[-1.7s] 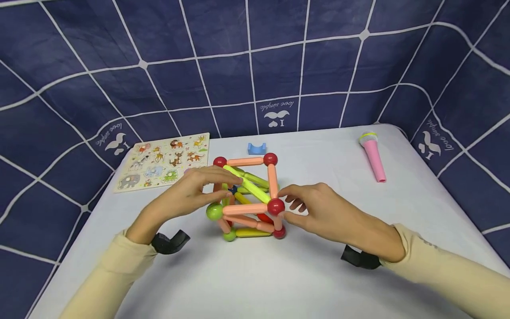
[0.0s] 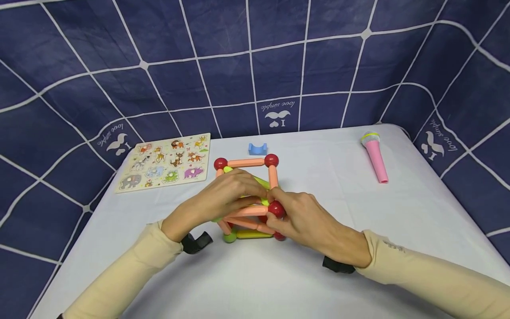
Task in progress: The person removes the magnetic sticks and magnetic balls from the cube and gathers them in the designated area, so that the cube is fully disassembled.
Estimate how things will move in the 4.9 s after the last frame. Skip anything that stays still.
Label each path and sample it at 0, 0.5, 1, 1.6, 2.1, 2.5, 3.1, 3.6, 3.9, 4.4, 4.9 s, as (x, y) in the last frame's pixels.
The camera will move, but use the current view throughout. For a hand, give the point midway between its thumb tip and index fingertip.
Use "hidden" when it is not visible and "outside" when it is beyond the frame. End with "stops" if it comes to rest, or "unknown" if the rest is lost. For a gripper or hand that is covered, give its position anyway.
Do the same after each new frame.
red magnetic ball: (276, 210) (276, 210) (277, 210) (279, 210) (279, 210) (279, 209) (284, 207) (307, 169) (311, 167) (310, 164) (309, 163)
left hand: (261, 203) (260, 203) (261, 202) (262, 203) (262, 203) (260, 201) (261, 201) (262, 203) (261, 203) (240, 198) (225, 221)
right hand: (268, 213) (266, 213) (266, 212) (270, 211) (267, 212) (268, 213) (271, 213) (301, 174) (308, 167) (308, 165) (308, 162)

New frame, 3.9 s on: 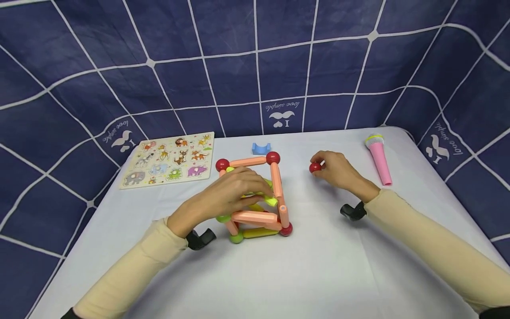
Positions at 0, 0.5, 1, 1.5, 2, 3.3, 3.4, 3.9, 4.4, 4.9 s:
pink magnetic stick: (255, 216) (255, 216) (255, 216) (255, 216) (242, 214) (314, 177) (314, 178) stops
left hand: (265, 202) (245, 197) (229, 219) (225, 221) stops
right hand: (312, 167) (311, 166) (311, 162) (296, 149) (231, 221) (305, 180) (304, 181) (303, 180) (288, 213) (283, 226)

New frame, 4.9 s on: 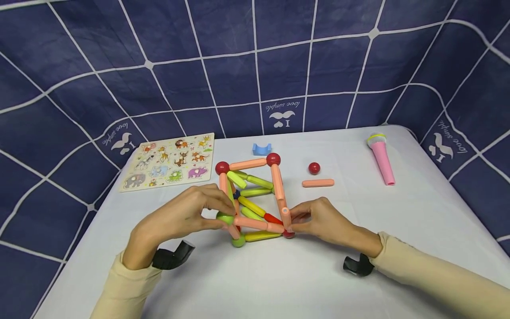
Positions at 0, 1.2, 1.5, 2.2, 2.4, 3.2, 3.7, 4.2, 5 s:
pink magnetic stick: (287, 219) (318, 191) stops
pink magnetic stick: (277, 183) (277, 183) (277, 183) (277, 183) (277, 183) (283, 172) (295, 162) (315, 184) (321, 196)
right hand: (285, 227) (325, 193) (325, 192) (304, 170) (280, 163) (276, 171) (283, 161) (306, 185) (315, 198)

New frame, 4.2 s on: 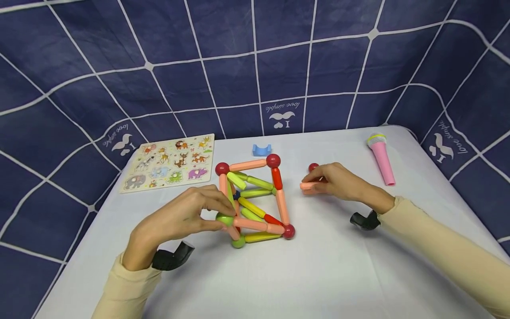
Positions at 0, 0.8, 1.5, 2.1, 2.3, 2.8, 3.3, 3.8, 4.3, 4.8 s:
pink magnetic stick: (315, 185) (321, 197) stops
short lime green magnetic stick: (236, 181) (236, 181) (236, 181) (235, 180) (237, 180) (264, 191) (326, 175) (346, 179) stops
left hand: (227, 227) (228, 228) (228, 228) (228, 227) (228, 227) (227, 227) (228, 227) (228, 228) (215, 172) (215, 174)
right hand: (306, 186) (315, 199) (265, 181) (229, 186) (231, 183) (262, 192) (325, 177) (348, 177) (313, 198) (290, 226)

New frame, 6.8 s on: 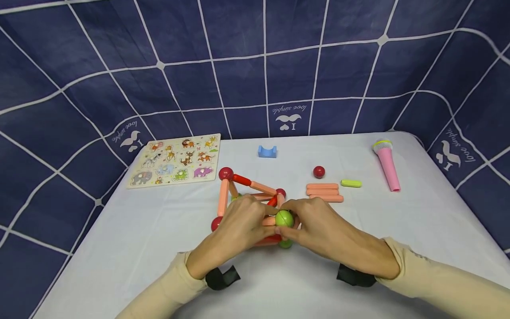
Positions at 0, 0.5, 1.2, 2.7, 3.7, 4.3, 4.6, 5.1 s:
green magnetic ball: (284, 220) (286, 219) (309, 192) hidden (331, 172) stops
pink magnetic stick: (269, 222) (269, 222) (269, 222) (269, 222) (250, 229) (306, 189) (325, 202) (324, 204)
left hand: (280, 228) (279, 230) (275, 220) (218, 231) stops
right hand: (276, 226) (280, 226) (305, 195) (307, 162) (238, 237) (298, 195) (323, 204) (322, 207)

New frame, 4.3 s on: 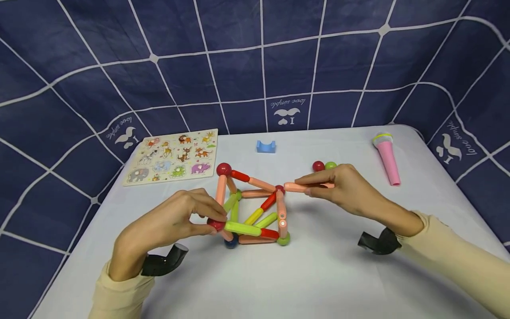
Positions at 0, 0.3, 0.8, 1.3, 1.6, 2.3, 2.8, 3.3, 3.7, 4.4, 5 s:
pink magnetic stick: (307, 187) (325, 198) (324, 201) (322, 199) (326, 198) stops
pink magnetic stick: (283, 228) (283, 228) (283, 228) (283, 228) (283, 228) (285, 228) (293, 219) (323, 209) (330, 204) stops
pink magnetic stick: (281, 207) (281, 207) (281, 207) (281, 207) (281, 207) (281, 207) (284, 228) (310, 221) (315, 219) (314, 220) (318, 217)
right hand: (298, 192) (323, 200) (322, 203) (316, 202) (293, 228) (280, 240) (294, 228) (330, 213) (339, 206) (324, 211) (323, 221)

